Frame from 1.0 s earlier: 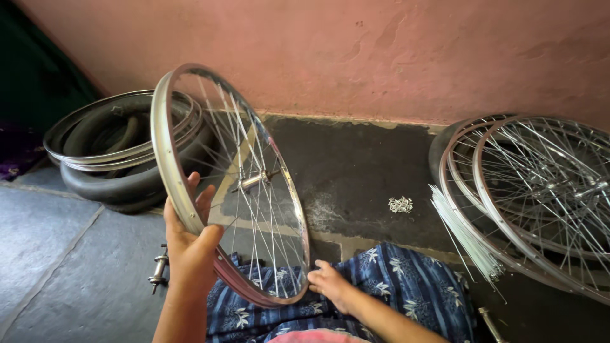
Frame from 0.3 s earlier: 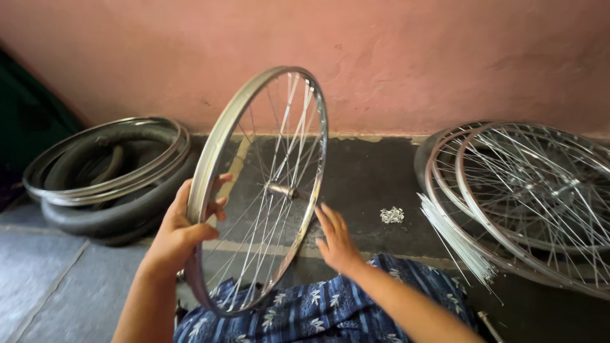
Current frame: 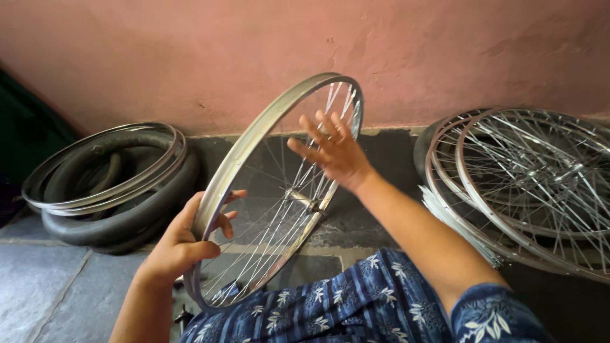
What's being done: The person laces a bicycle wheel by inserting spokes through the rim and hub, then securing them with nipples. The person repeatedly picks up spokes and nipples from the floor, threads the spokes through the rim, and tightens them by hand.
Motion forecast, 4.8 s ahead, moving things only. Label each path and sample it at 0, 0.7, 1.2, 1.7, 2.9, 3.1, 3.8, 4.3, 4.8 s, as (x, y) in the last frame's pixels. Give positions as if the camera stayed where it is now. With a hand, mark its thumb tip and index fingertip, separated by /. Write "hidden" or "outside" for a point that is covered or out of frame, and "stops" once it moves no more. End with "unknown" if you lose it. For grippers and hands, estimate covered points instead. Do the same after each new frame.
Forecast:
silver spoked bicycle wheel: (288, 194) (278, 189) (263, 186) (270, 193) (253, 184) (261, 154) (492, 95) (559, 130) (533, 151)
left hand: (216, 256)/(228, 191) (213, 245)/(216, 182) (214, 247)/(208, 188) (222, 262)/(217, 201) (261, 241)/(221, 189) (277, 240)/(231, 180) (479, 204)/(451, 166) (509, 189)/(483, 178) (478, 174)/(472, 175)
right hand: (330, 144)/(292, 142) (305, 226)/(309, 198) (274, 256)/(263, 221) (279, 230)/(252, 214) (295, 279)/(295, 271) (308, 254)/(306, 243) (504, 167)/(503, 157) (555, 191)/(553, 182) (523, 189)/(526, 179)

